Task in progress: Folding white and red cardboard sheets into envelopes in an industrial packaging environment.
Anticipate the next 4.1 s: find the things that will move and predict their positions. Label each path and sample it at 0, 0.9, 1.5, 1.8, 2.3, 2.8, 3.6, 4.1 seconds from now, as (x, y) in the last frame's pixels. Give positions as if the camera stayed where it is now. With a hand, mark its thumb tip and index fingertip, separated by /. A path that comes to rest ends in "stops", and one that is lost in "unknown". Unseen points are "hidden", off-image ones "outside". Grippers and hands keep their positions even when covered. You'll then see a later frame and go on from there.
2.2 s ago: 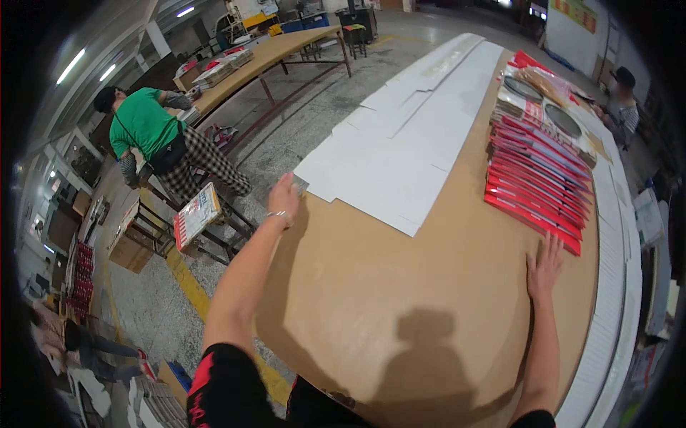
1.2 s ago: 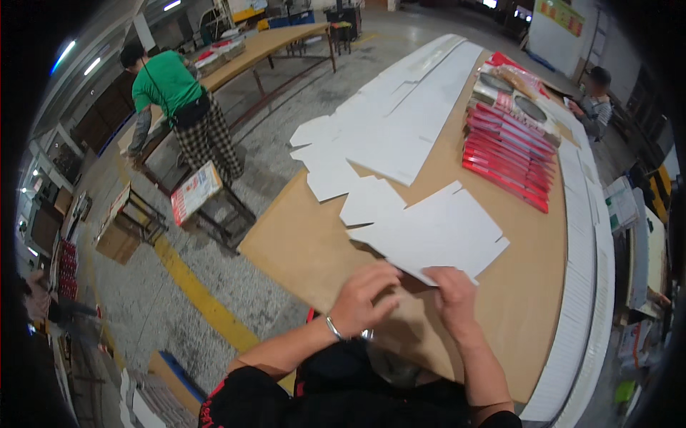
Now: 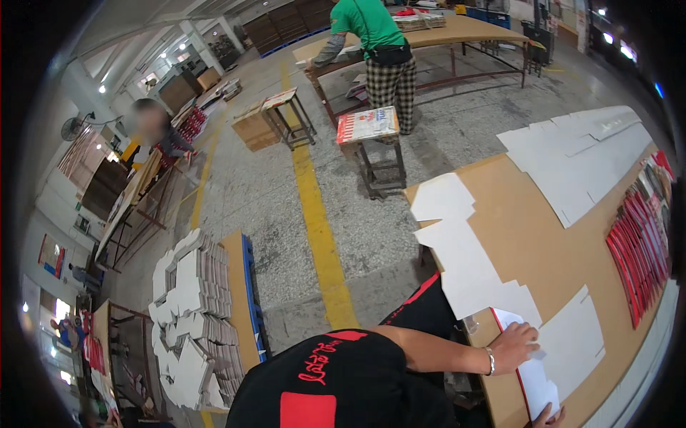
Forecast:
white and red cardboard sheet: (520, 321) (533, 321) (539, 380) (533, 360) (537, 372) (536, 350) (545, 352) (552, 360)
left hand: (527, 365)/(531, 351) (535, 367)/(551, 346) (497, 417)/(533, 391) (447, 383)/(487, 364) (472, 327)/(473, 324) (467, 368)/(505, 326) (489, 292)/(487, 277) (480, 334)/(512, 325)
right hand: (551, 402)/(564, 407) outside/(588, 422) (543, 417)/(551, 411) (542, 413)/(558, 395) (536, 417)/(555, 402) (478, 388)/(514, 361) (483, 390)/(511, 366) (500, 390)/(517, 361)

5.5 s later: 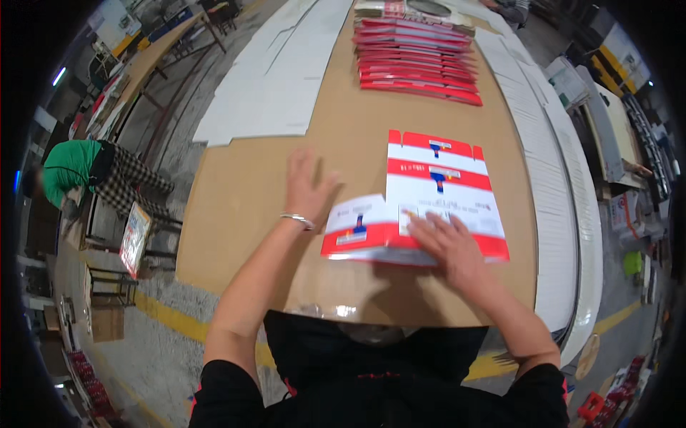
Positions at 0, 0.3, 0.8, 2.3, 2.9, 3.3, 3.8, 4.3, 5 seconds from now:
white and red cardboard sheet: (429, 209) (431, 128) (424, 94) stops
white and red cardboard sheet: (257, 112) (257, 112) (261, 120) (409, 234) (387, 225) (388, 218) (454, 237) (409, 247) (430, 248)
left hand: (336, 179)/(314, 150) (233, 153)/(214, 142) (208, 147)/(192, 149) (344, 251)/(339, 232) (401, 259)/(407, 234) (405, 248)/(393, 214) (415, 273)/(427, 243) (345, 337)/(349, 299) (350, 281)/(343, 268)
right hand: (437, 252)/(412, 223) (426, 154)/(412, 124) (418, 108)/(410, 87) (491, 281)/(498, 271) (477, 245)/(498, 234) (495, 248)/(527, 233) (467, 261)/(464, 260) (488, 268)/(476, 246) (496, 274)/(493, 248)

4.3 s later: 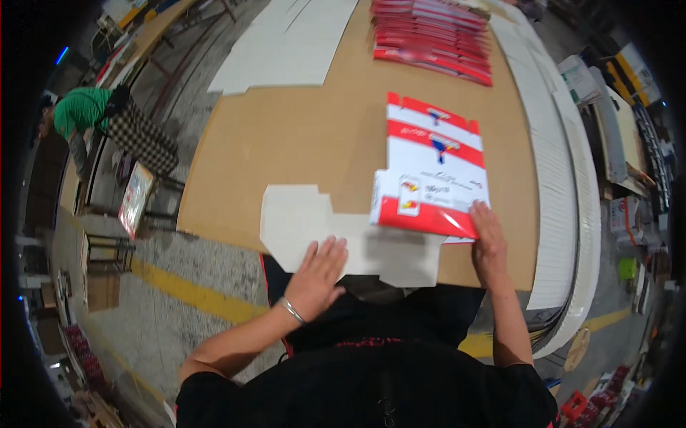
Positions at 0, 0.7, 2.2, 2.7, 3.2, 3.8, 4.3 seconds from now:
white and red cardboard sheet: (407, 203) (427, 208) (422, 199) stops
left hand: (339, 293)/(347, 251) (347, 234)/(342, 221) (340, 237)/(355, 205) (361, 246)/(372, 213) (367, 246)/(375, 213) (376, 240)/(381, 215) (384, 276)/(385, 231)
right hand: (482, 233)/(471, 209) (489, 241)/(488, 213) (427, 257)/(407, 230) (416, 266)/(401, 236) stops

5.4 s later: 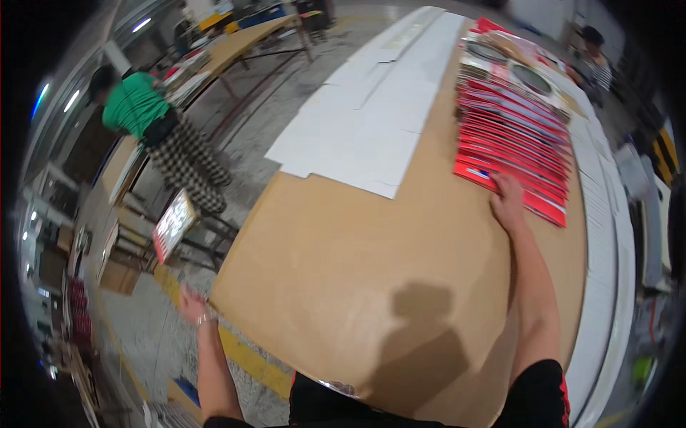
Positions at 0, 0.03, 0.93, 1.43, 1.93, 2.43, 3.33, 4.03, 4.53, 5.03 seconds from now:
white and red cardboard sheet: (343, 153) (343, 153) (343, 147) (460, 257) (409, 347) (425, 346) (423, 340) (455, 333) (436, 325) (446, 339)
left hand: (189, 290)/(188, 284) (182, 278)/(178, 271) (286, 136)/(260, 125) (451, 408)/(462, 393) (354, 391)/(374, 365) (366, 367)/(369, 355) (427, 391)/(431, 374) (450, 389)/(463, 363) (445, 420)/(458, 380) (331, 387)/(351, 378)
right hand: (490, 193)/(488, 175) (493, 192)/(492, 174) (513, 235)/(519, 210) (455, 385)/(471, 362) (523, 390)/(518, 392) (511, 409)/(511, 392) (497, 397)/(531, 377) (463, 397)/(485, 374) (474, 385)/(477, 370) (503, 376)/(502, 356)

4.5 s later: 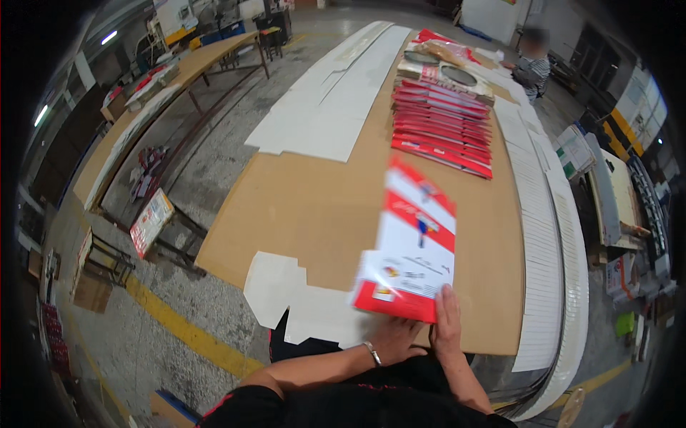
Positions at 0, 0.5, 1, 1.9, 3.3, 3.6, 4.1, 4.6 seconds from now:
white and red cardboard sheet: (397, 273) (404, 280) (426, 282) (411, 276) (422, 273) (421, 274) (421, 274) (425, 245)
left hand: (422, 355)/(425, 313) (311, 326)/(328, 310) (347, 294)/(342, 287) (305, 273)/(267, 247) (366, 309)/(373, 278) (372, 308)/(372, 273) (379, 302)/(369, 264) (361, 242)/(344, 213)
right hand: (440, 313)/(437, 293) (466, 306)/(458, 285) (471, 309)/(471, 285) (401, 339)/(402, 306) (412, 333)/(400, 306) (410, 331)/(400, 308) (410, 328)/(401, 306) (435, 280)/(419, 257)

